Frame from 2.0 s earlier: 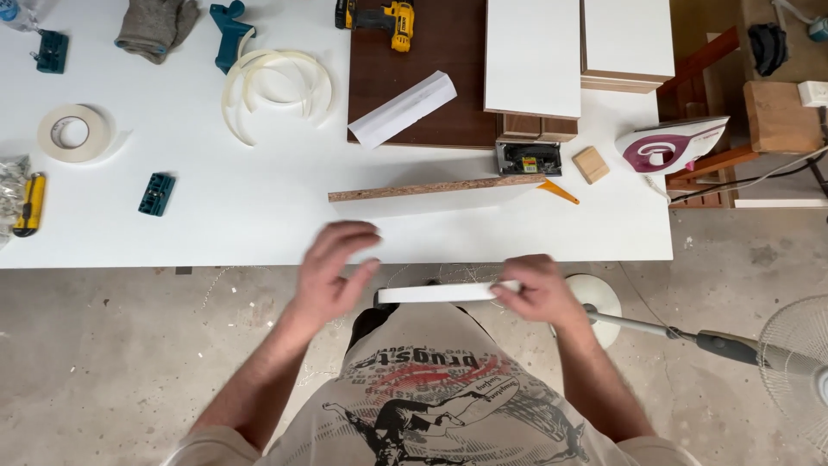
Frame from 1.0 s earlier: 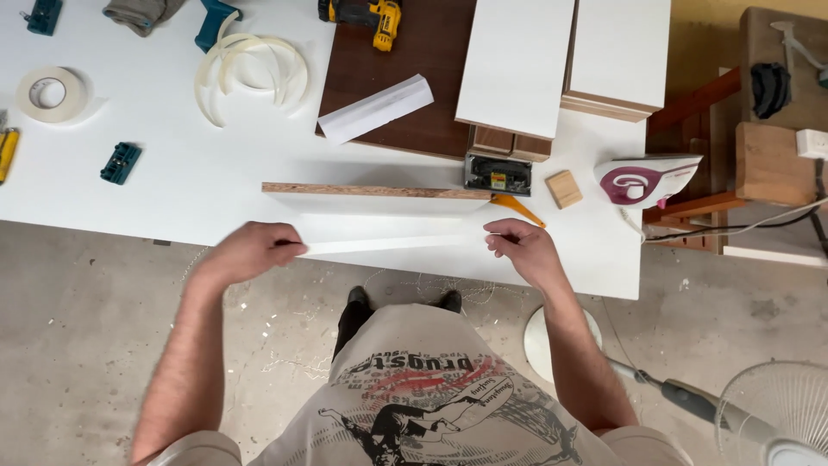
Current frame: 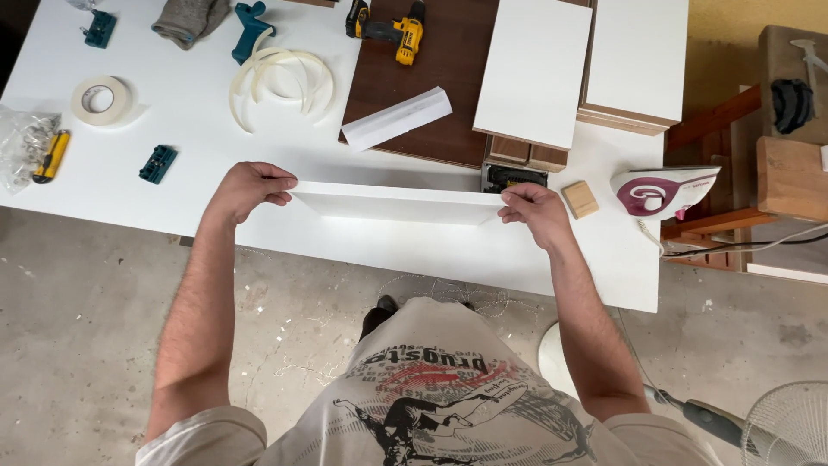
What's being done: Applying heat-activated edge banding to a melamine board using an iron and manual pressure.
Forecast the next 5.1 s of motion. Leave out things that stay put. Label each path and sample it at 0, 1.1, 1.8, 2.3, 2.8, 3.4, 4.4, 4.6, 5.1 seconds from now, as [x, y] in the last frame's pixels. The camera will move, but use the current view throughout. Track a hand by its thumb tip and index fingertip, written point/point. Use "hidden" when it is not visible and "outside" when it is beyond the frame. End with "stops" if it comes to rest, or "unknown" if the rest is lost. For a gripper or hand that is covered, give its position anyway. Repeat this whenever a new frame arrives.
folded white paper sheet: [396, 119] [396, 119] [410, 113] [444, 119] [424, 194] [454, 193] [437, 193] [436, 193] [460, 192]
left hand: [291, 186]/[291, 179] [327, 130]/[319, 124] [368, 140]/[383, 112] [383, 134]/[404, 113] [364, 204]/[388, 174] [426, 199]/[437, 197] [392, 197]/[401, 195] [380, 198]/[390, 196] [443, 199]/[452, 197]

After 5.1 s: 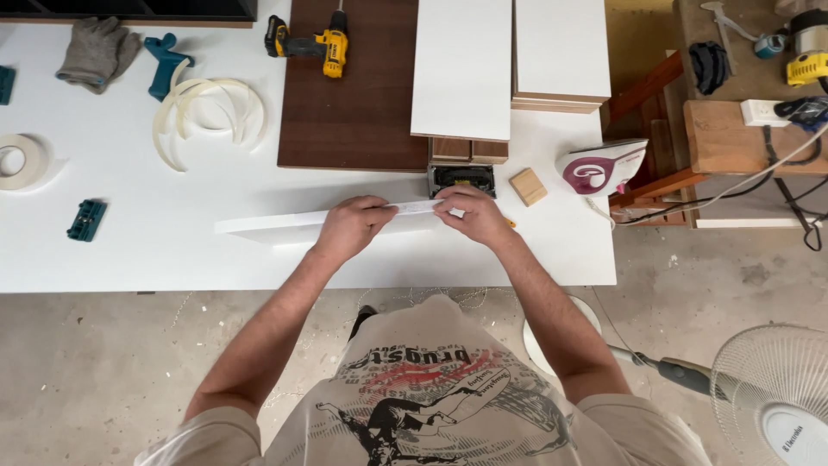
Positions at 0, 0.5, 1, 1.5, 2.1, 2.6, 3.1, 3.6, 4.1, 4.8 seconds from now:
white edge banding strip: [331, 216] [336, 217] [334, 216] [329, 215] [319, 218] [317, 216] [314, 214] [333, 216] [344, 214] [333, 217]
folded white paper sheet: [401, 208] [410, 208] [408, 211] [402, 210] [394, 211] [336, 215] [324, 218] [374, 214] [391, 212] [376, 213]
white and purple clothes iron: [600, 168] [602, 169] [592, 183] [474, 211] [444, 210] [411, 210] [379, 213] [457, 202] [495, 218] [445, 210]
left hand: [387, 217]/[395, 213] [388, 217]/[396, 215] [387, 217]/[397, 215] [397, 216]/[399, 216] [391, 219]/[391, 217] [301, 227]/[304, 222] [304, 231]/[301, 222] [326, 226]/[330, 223] [341, 221]/[345, 218] [343, 223]/[346, 219]
right hand: [437, 212]/[436, 208] [593, 195]/[621, 191] [591, 192]/[606, 191] [457, 204]/[484, 191] [433, 201]/[456, 185] [397, 204]/[419, 189] [365, 210]/[390, 194] [432, 200]/[469, 181] [478, 212]/[506, 195] [430, 205]/[452, 184]

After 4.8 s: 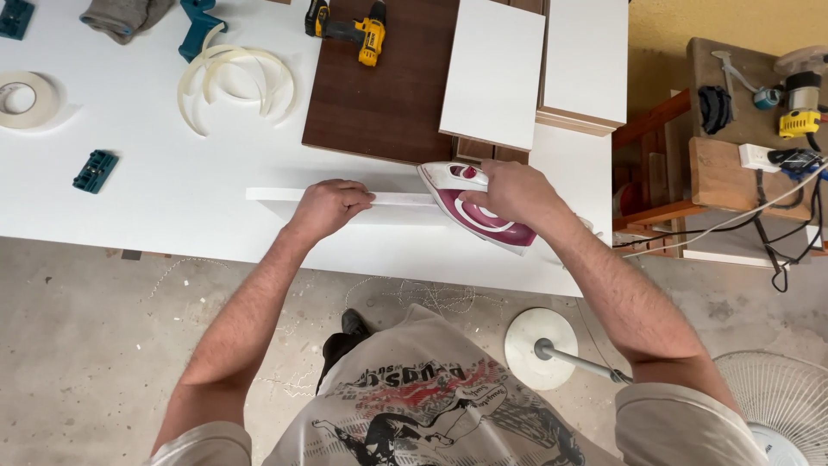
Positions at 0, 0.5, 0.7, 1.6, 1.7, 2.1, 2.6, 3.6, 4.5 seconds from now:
white edge banding strip: [360, 198] [358, 197] [359, 198] [353, 197] [360, 200] [397, 201] [402, 204] [406, 202] [380, 202]
folded white paper sheet: [405, 199] [389, 199] [383, 198] [365, 198] [379, 201] [435, 203] [414, 205] [414, 203] [371, 202]
white and purple clothes iron: [477, 203] [442, 200] [431, 199] [410, 197] [431, 201] [526, 207] [470, 210] [466, 207] [435, 209]
left hand: [370, 205]/[372, 202] [367, 206]/[365, 203] [364, 205]/[362, 202] [341, 205]/[342, 202] [347, 207]/[347, 204] [384, 209]/[386, 208] [391, 212]/[392, 209] [395, 211]/[392, 205] [329, 209]/[326, 207]
right hand: [466, 196]/[486, 180] [429, 195]/[451, 179] [417, 194]/[440, 179] [395, 195]/[422, 181] [418, 195]/[444, 181] [512, 205]/[534, 192] [457, 208]/[479, 194] [449, 198]/[474, 185] [415, 200]/[440, 187]

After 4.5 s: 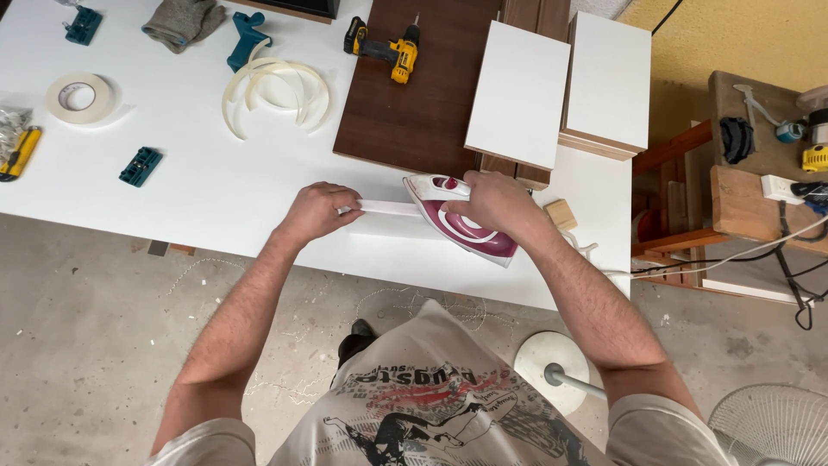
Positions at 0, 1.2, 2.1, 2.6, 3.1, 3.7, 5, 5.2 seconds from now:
white edge banding strip: [408, 208] [374, 206] [384, 207] [338, 205] hidden hidden [377, 208] [351, 205]
folded white paper sheet: [399, 208] [379, 207] [379, 207] [379, 207] [379, 207] [379, 207] [379, 207] hidden
white and purple clothes iron: [463, 216] [422, 210] [432, 210] [376, 206] [358, 206] [357, 205] [420, 207] [393, 206]
left hand: [359, 212]/[356, 210] [360, 222]/[356, 209] [352, 214]/[344, 199] [354, 216]/[345, 200] [349, 213]/[343, 200] [349, 214]/[343, 199] [352, 218]/[348, 205] [354, 219]/[349, 206]
right hand: [446, 206]/[469, 195] [403, 204]/[428, 190] [414, 205]/[440, 193] [357, 201]/[378, 184] [340, 200]/[359, 186] [341, 201]/[358, 186] [403, 202]/[428, 187] [374, 200]/[396, 184]

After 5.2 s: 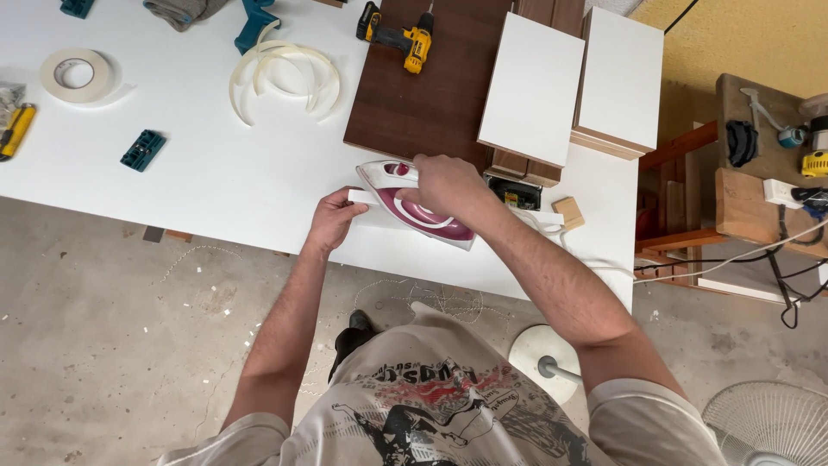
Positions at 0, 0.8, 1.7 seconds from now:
white and purple clothes iron: [418, 201] [380, 196] [400, 198]
right hand: [400, 194]/[421, 179] [364, 192]/[381, 176] [386, 192]/[400, 174]

